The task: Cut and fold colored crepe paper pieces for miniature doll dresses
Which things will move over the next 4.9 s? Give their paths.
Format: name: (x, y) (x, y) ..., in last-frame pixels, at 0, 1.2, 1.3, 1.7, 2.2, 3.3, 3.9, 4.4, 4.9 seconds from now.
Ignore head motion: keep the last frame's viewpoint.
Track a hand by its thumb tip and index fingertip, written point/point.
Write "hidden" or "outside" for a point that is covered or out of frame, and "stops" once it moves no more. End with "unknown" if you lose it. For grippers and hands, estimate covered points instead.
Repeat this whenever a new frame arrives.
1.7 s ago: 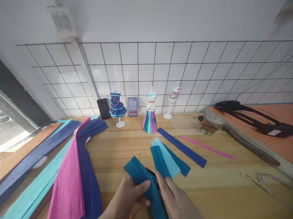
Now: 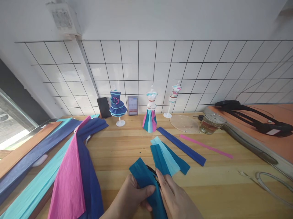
folded teal crepe paper piece: (149, 187) (150, 188) (150, 188) (151, 188) (151, 191) (154, 194) (153, 194) (151, 194) (143, 191)
black and yellow thread snips: (155, 175) (155, 176) (155, 176) (155, 176) (155, 176) (155, 175) (156, 178) (181, 172) (205, 183)
left hand: (158, 187)/(158, 179) (160, 191)/(159, 180) (160, 192)/(159, 181) (152, 176)/(155, 173) (148, 171)/(154, 175) (155, 178)/(157, 187) (154, 179)/(157, 187) (142, 168)/(144, 173) (136, 163)/(135, 169)
right hand: (164, 190)/(156, 170) (166, 192)/(156, 171) (168, 192)/(156, 170) (163, 190)/(156, 171) (160, 190)/(156, 171) (165, 189)/(159, 169) (166, 191)/(160, 167) (178, 174)/(181, 159) (202, 188)/(196, 172)

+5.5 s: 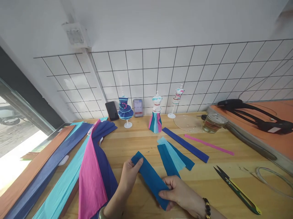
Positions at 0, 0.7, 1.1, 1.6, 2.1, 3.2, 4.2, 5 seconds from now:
folded teal crepe paper piece: (152, 179) (153, 173) (152, 171) (153, 173) (153, 174) (151, 175) (151, 172) (150, 173)
creased teal crepe paper piece: (168, 162) (168, 162) (168, 162) (168, 163) (160, 160) (156, 165) stops
left hand: (145, 159)/(144, 162) (143, 156)/(137, 146) (154, 178)/(151, 164) (154, 177)/(152, 164) (155, 179)/(152, 164) (146, 174)/(149, 162) (151, 172)/(152, 163) (153, 173)/(152, 160)
right hand: (157, 196)/(159, 198) (158, 187)/(158, 189) (156, 186)/(160, 190) (180, 171)/(174, 165) (168, 167)/(162, 165) (166, 169)/(159, 169) (166, 170)/(160, 164) (161, 187)/(156, 183)

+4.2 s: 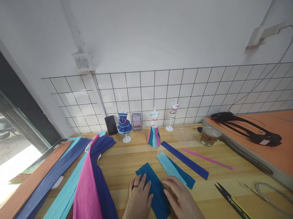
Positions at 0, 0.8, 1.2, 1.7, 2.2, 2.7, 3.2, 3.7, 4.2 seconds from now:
folded teal crepe paper piece: (152, 193) (151, 194) (150, 192) (150, 190) (150, 191) (152, 195) (150, 185) (140, 190) (137, 190)
creased teal crepe paper piece: (158, 186) (157, 185) (156, 183) (156, 185) (155, 182) (155, 185) (154, 170) (149, 176) (146, 180)
left hand: (152, 194)/(152, 182) (154, 194)/(152, 179) (154, 196)/(152, 177) (153, 196)/(150, 174) (151, 198)/(151, 174) (152, 198)/(151, 174) (141, 173)/(139, 166) (139, 172)/(141, 173) (138, 172)/(138, 170)
right hand: (167, 190)/(161, 184) (163, 211)/(158, 207) (161, 208)/(158, 208) (156, 182)/(156, 185) (157, 182)/(156, 184) (157, 190)/(157, 193) (152, 174)/(152, 182) (148, 179)/(150, 190) (147, 184)/(144, 191)

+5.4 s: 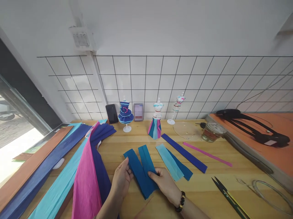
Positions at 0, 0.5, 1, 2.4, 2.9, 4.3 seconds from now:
folded teal crepe paper piece: (138, 174) (139, 179) (137, 180) (137, 192) stops
creased teal crepe paper piece: (148, 165) (146, 168) (148, 171) (148, 174) stops
dark blue crepe paper strip: (184, 153) (184, 153) (184, 153) (145, 188) (149, 185) (194, 147)
left hand: (130, 158)/(134, 158) (133, 158)/(135, 162) (133, 159)/(133, 157) (145, 167)/(146, 168) (147, 169)/(144, 172) (140, 164)/(141, 159)
right hand: (146, 170)/(150, 181) (146, 171)/(146, 181) (149, 168)/(148, 171) (151, 192)/(143, 189) (155, 184)/(153, 174) (197, 147)/(195, 145)

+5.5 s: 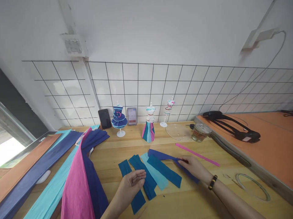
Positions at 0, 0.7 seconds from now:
right hand: (178, 160)/(176, 164) (174, 155)/(172, 156)

